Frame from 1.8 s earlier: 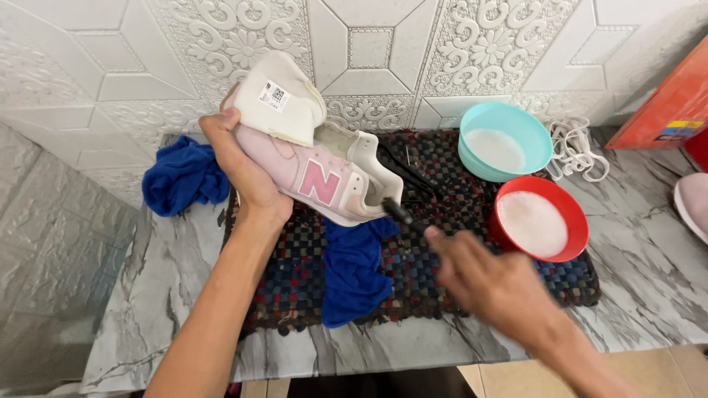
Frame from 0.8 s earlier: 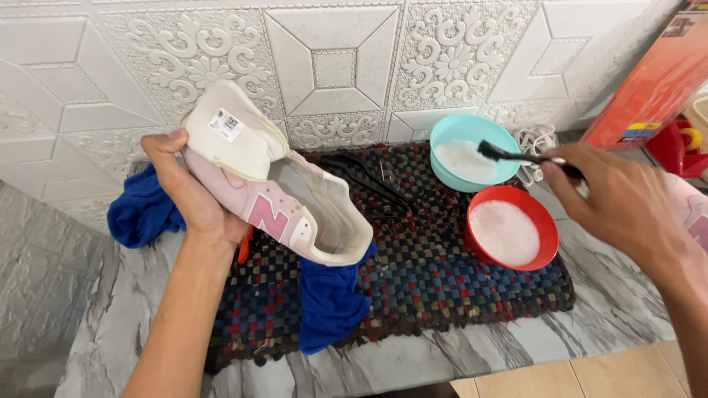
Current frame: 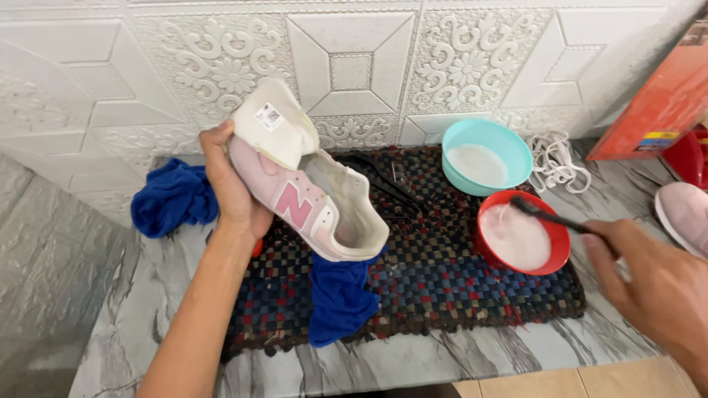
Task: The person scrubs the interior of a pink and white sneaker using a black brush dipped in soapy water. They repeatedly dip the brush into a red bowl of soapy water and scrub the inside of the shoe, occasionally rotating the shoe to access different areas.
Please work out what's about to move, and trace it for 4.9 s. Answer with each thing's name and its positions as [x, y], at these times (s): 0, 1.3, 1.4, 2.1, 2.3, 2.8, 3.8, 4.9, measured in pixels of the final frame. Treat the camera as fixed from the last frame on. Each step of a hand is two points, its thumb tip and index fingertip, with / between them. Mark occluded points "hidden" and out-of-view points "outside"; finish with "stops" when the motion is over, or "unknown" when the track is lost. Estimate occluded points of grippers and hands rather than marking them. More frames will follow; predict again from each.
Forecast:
black brush: [564, 222] [384, 233] [399, 207] [374, 239] [372, 219] [378, 232] [375, 215] [513, 153]
left hand: [228, 130]/[253, 128] [226, 132]/[255, 123] [227, 134]/[257, 119] [225, 133]/[254, 125] [226, 133]/[252, 147] [224, 136]/[255, 117] [223, 134]/[257, 116] [230, 131]/[257, 135]
right hand: [594, 247]/[592, 228] [404, 242]/[392, 236] [425, 220]/[412, 209] [392, 249]/[377, 243] [392, 233]/[380, 220] [397, 247]/[397, 248] [397, 227]/[390, 224] [527, 162]/[523, 154]

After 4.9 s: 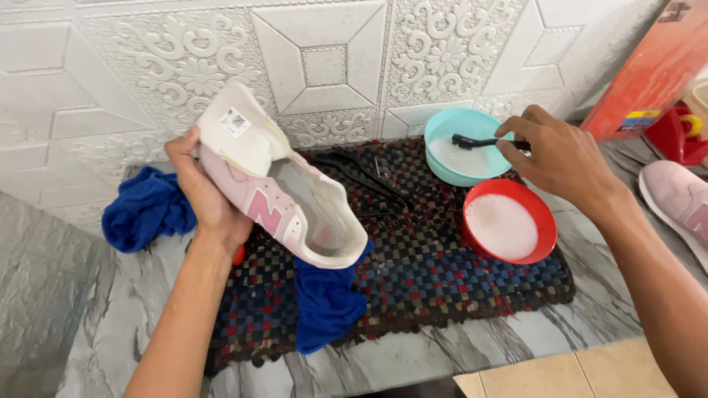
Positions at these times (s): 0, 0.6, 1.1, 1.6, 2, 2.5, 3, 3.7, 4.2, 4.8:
pink and white sneaker: [277, 182] [278, 186] [271, 182] [271, 187] [272, 189] [271, 185] [270, 192] [269, 193] [275, 199] [276, 201]
black brush: [493, 143] [542, 219] [487, 228] [423, 239] [330, 243] [319, 254] [320, 230] [318, 251] [332, 270] [418, 213]
right hand: [507, 152]/[503, 144] [555, 232]/[560, 211] unknown

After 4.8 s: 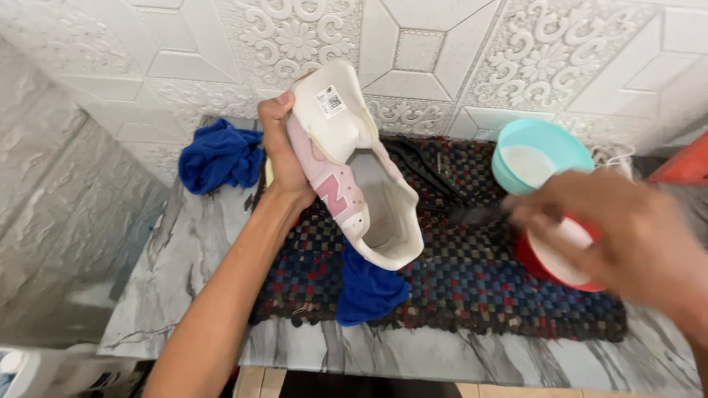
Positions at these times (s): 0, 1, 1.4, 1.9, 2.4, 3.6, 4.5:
pink and white sneaker: [350, 171] [354, 159] [355, 158] [358, 158] [355, 163] [355, 158] [352, 167]
black brush: [493, 212] [607, 253] [643, 235] [533, 253] [434, 244] [438, 267] [430, 243]
left hand: [284, 103]/[318, 95] [300, 92]/[326, 103] [300, 91]/[328, 97] [303, 89]/[325, 101] [296, 95]/[323, 106] [294, 93]/[316, 107] [291, 99]/[324, 90]
right hand: [528, 229]/[519, 221] [622, 272]/[631, 251] [674, 258]/[667, 244] [549, 267]/[549, 267] [446, 256]/[443, 250] [454, 285]/[456, 281] [446, 258]/[444, 245]

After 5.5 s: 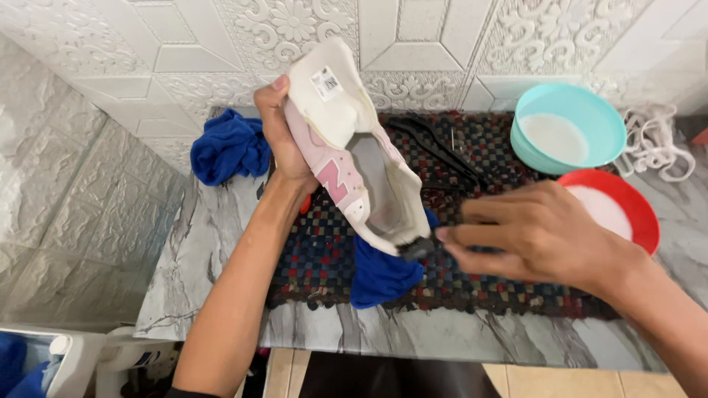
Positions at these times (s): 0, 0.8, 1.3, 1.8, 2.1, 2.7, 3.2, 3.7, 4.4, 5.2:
pink and white sneaker: [352, 155] [352, 161] [351, 164] [363, 151] [372, 154] [377, 163] [367, 161] [379, 162] [379, 163] [364, 158]
black brush: [431, 245] [597, 138] [653, 224] [659, 231] [533, 257] [474, 253] [445, 257] [429, 190] [421, 241] [590, 135]
left hand: [278, 86]/[315, 81] [280, 102]/[350, 90] [275, 101]/[344, 79] [283, 92]/[332, 70] [295, 93]/[340, 67] [306, 106]/[348, 74] [299, 104]/[342, 72] [311, 105]/[348, 71] [316, 113]/[351, 71] [289, 95]/[340, 62]
right hand: [450, 261]/[451, 245] [621, 151]/[614, 135] [679, 238]/[676, 219] [671, 267]/[661, 231] [543, 285]/[542, 265] [482, 267]/[481, 262] [463, 269]/[464, 267] [478, 222]/[445, 201] [433, 257]/[434, 257] [619, 144]/[602, 139]

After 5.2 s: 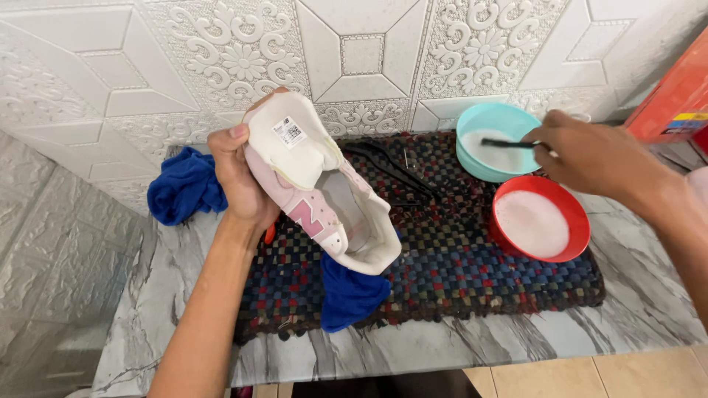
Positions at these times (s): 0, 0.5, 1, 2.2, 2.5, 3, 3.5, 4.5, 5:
pink and white sneaker: [317, 186] [298, 190] [300, 197] [327, 199] [329, 205] [326, 198] [328, 198] [315, 194] [304, 185]
black brush: [520, 145] [555, 183] [585, 215] [388, 254] [382, 265] [366, 255] [381, 261] [458, 235] [541, 136]
left hand: [237, 135]/[285, 100] [216, 147]/[281, 117] [215, 156]/[281, 121] [263, 160]/[312, 118] [274, 169]/[321, 127] [264, 172]/[313, 126] [261, 169]/[315, 125] [247, 155]/[299, 120] [211, 157]/[264, 116]

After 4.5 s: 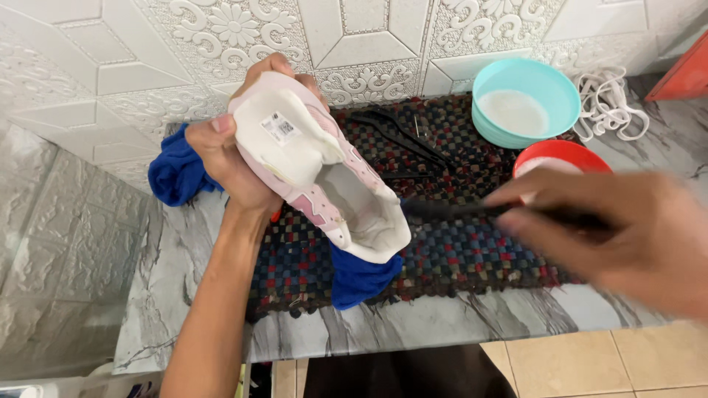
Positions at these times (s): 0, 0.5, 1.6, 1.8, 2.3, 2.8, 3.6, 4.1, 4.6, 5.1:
pink and white sneaker: [315, 171] [303, 162] [304, 172] [311, 166] [316, 157] [324, 148] [325, 163] [330, 155] [310, 156] [315, 156]
black brush: [476, 210] [570, 94] [607, 192] [457, 245] [367, 200] [391, 163] [416, 222] [539, 100] [619, 138] [620, 185]
left hand: [235, 129]/[293, 86] [193, 134]/[252, 84] [186, 142]/[262, 90] [202, 136]/[265, 86] [224, 118]/[283, 81] [231, 103]/[271, 65] [252, 130]/[277, 80] [253, 123]/[281, 78] [234, 133]/[265, 71] [238, 122]/[271, 74]
right hand: [515, 225]/[492, 215] [596, 107]/[593, 98] [625, 228]/[609, 202] [532, 301]/[490, 255] [408, 235]/[381, 216] [465, 201]/[417, 184] [441, 230]/[435, 242] [566, 101]/[566, 100] [643, 149]/[645, 145] [644, 206]/[637, 196]

